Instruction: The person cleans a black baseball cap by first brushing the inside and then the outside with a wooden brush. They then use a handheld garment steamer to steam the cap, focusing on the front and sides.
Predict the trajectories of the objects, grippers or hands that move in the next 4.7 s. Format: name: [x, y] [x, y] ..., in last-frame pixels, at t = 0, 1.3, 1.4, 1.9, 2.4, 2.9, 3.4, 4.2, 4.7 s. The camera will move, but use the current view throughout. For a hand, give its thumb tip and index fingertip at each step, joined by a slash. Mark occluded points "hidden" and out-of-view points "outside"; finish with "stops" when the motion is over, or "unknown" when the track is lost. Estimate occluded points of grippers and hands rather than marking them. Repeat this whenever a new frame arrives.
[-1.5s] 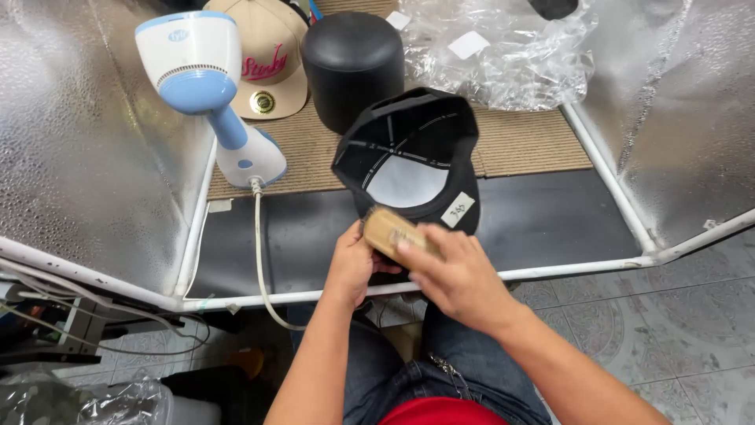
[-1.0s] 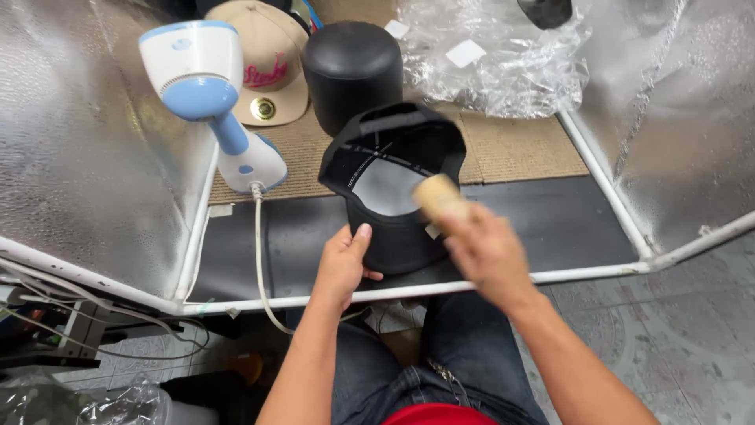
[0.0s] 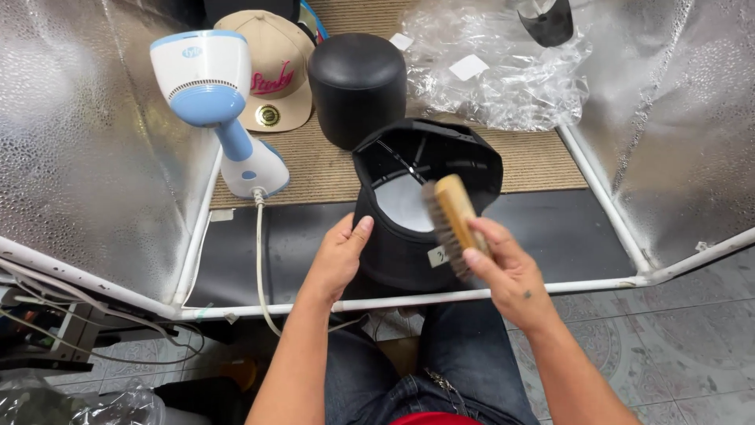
black GANG baseball cap: [422, 203] [436, 214] [432, 216] [436, 208] [441, 206] [435, 217] [444, 204] [418, 209] [421, 211]
wooden brush: [455, 224] [381, 205] [416, 142] [390, 190] [379, 243] [421, 149] [386, 209] [449, 202] [450, 202]
left hand: [368, 211]/[382, 221] [400, 266]/[393, 248] [401, 266]/[395, 249] [398, 262]/[391, 245] [403, 265]/[399, 245] [402, 266]/[396, 251] [400, 261]/[391, 243] [383, 254]/[367, 227] [386, 249]/[380, 231]
right hand: [472, 252]/[472, 220] [409, 229]/[387, 211] [425, 176]/[422, 148] [416, 222]/[395, 206] [410, 262]/[388, 255] [433, 183]/[428, 160] [411, 241]/[394, 223] [466, 196]/[455, 184] [459, 212]/[456, 194]

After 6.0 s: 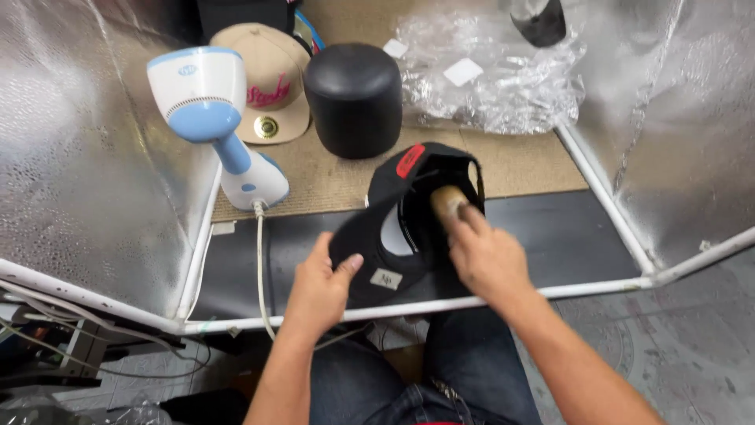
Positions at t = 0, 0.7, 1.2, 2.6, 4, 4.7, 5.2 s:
black GANG baseball cap: [410, 222] [404, 224] [410, 218] [397, 225] [412, 213] [406, 197] [405, 197]
wooden brush: [453, 213] [433, 221] [413, 247] [444, 235] [440, 224] [437, 229] [426, 218]
left hand: [357, 256]/[352, 248] [357, 261]/[353, 255] [360, 260]/[356, 252] [347, 260]/[339, 255] [381, 245]/[351, 218] [360, 193]/[356, 183] [363, 192]/[364, 183]
right hand: [454, 244]/[447, 223] [438, 252]/[431, 225] [419, 281]/[402, 257] [458, 270]/[443, 242] [450, 226]/[447, 210] [447, 263]/[435, 241] [433, 258]/[428, 233]

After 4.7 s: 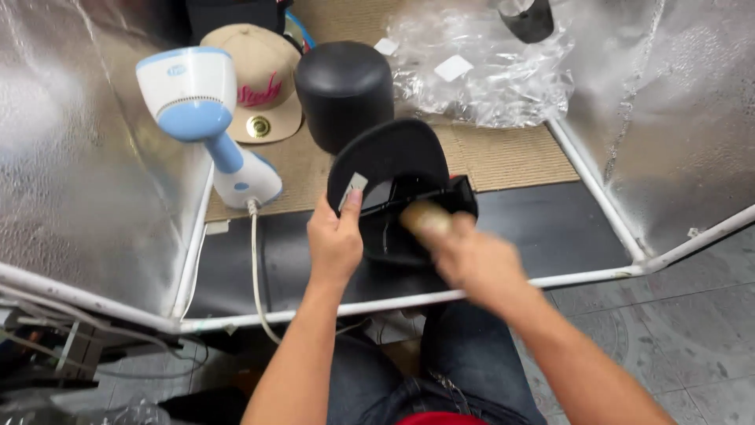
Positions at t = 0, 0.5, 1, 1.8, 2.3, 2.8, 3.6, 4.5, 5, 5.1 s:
black GANG baseball cap: [399, 191] [398, 190] [410, 192] [406, 189] [404, 193] [405, 197] [434, 190] [419, 198] [425, 207] [425, 201]
wooden brush: [431, 223] [420, 212] [411, 232] [427, 203] [430, 213] [444, 213] [424, 216] [444, 226] [404, 270] [419, 239]
left hand: [353, 188]/[349, 178] [356, 186]/[357, 177] [367, 181]/[368, 181] [364, 180]/[367, 180] [359, 179]/[358, 177] [375, 199]/[354, 185] [416, 170]/[416, 162] [398, 174]/[397, 168] [419, 180]/[415, 176] [416, 178]/[413, 174]
right hand: [441, 256]/[429, 235] [427, 251]/[423, 227] [424, 266]/[416, 242] [433, 237]/[431, 211] [433, 247]/[440, 237] [445, 239]/[445, 216] [425, 244]/[420, 214] [457, 257]/[448, 235] [421, 292]/[410, 279] [428, 262]/[421, 248]

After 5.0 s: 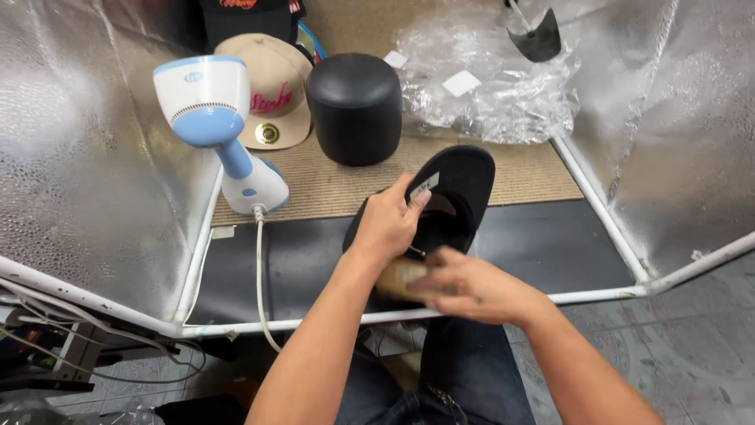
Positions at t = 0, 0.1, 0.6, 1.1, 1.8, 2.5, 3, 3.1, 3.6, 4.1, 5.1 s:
black GANG baseball cap: [434, 220] [434, 214] [427, 211] [434, 200] [432, 195] [437, 206] [407, 195] [391, 190] [359, 185] [394, 240] [362, 105]
wooden brush: [410, 281] [426, 251] [448, 273] [419, 238] [419, 239] [433, 236] [418, 301] [442, 262] [480, 218] [477, 217] [468, 215]
left hand: [429, 193]/[425, 188] [426, 191]/[422, 186] [406, 183]/[404, 180] [406, 174]/[404, 173] [402, 177]/[399, 172] [419, 187]/[417, 179] [377, 182]/[373, 181] [350, 179]/[344, 173] [312, 194]/[307, 183] [351, 305]/[377, 293] [307, 79]/[296, 67]
right hand: [427, 304]/[415, 290] [434, 274]/[427, 260] [463, 305]/[452, 284] [436, 267]/[429, 247] [435, 264]/[433, 253] [442, 274]/[441, 251] [437, 297]/[420, 286] [469, 264]/[452, 250] [499, 211]/[495, 213] [440, 188]/[445, 187] [405, 64]/[399, 42]

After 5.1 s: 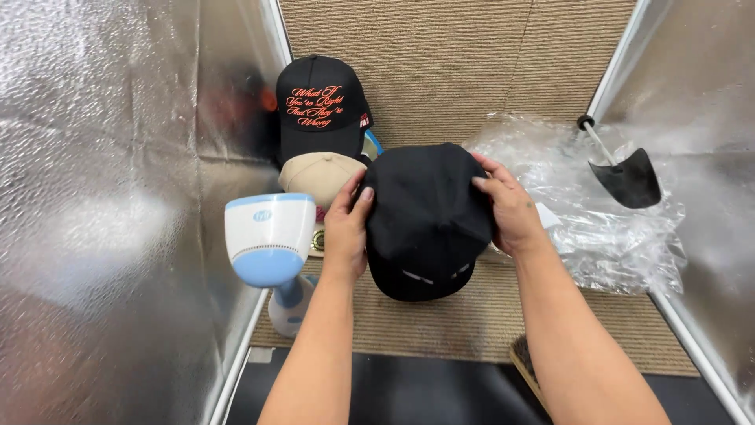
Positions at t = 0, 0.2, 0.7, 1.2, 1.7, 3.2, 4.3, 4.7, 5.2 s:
black GANG baseball cap: [425, 220] [428, 223] [458, 344] [464, 369] [465, 366] [469, 360] [464, 384] stops
left hand: [369, 190]/[359, 172] [372, 176]/[364, 167] [386, 270]/[380, 250] [392, 286]/[390, 271] [392, 289]/[395, 276] [402, 268]/[404, 252] [395, 421]/[371, 367] [401, 424]/[386, 384] outside/[387, 385]
right hand: [479, 183]/[473, 157] [461, 167]/[458, 161] [478, 254]/[471, 232] [518, 282]/[510, 266] [504, 269]/[501, 271] [503, 271]/[497, 250] [539, 409]/[535, 340] [521, 410]/[522, 349] [504, 292]/[496, 304]

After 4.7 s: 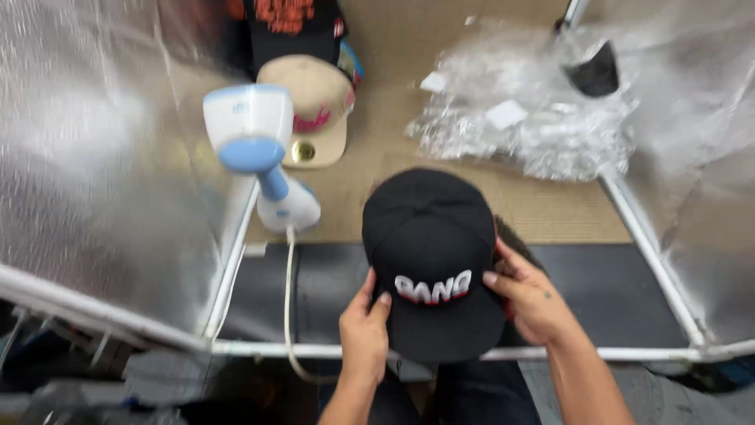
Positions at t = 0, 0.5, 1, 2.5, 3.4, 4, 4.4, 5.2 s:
wooden brush: [514, 246] [514, 246] [514, 246] [514, 246] [514, 246] [518, 233] [513, 189] [399, 149]
left hand: [386, 296]/[372, 270] [388, 296]/[373, 268] [382, 293]/[368, 268] [379, 295]/[364, 275] [379, 292]/[369, 273] [380, 293]/[367, 275] [391, 298]/[361, 271] [425, 303]/[420, 277]
right hand: [486, 279]/[490, 235] [472, 180]/[466, 193] [451, 193]/[448, 184] [422, 167]/[423, 175] [474, 194]/[480, 192] [511, 240]/[519, 194] [541, 212]/[596, 166] [425, 187]/[448, 193]

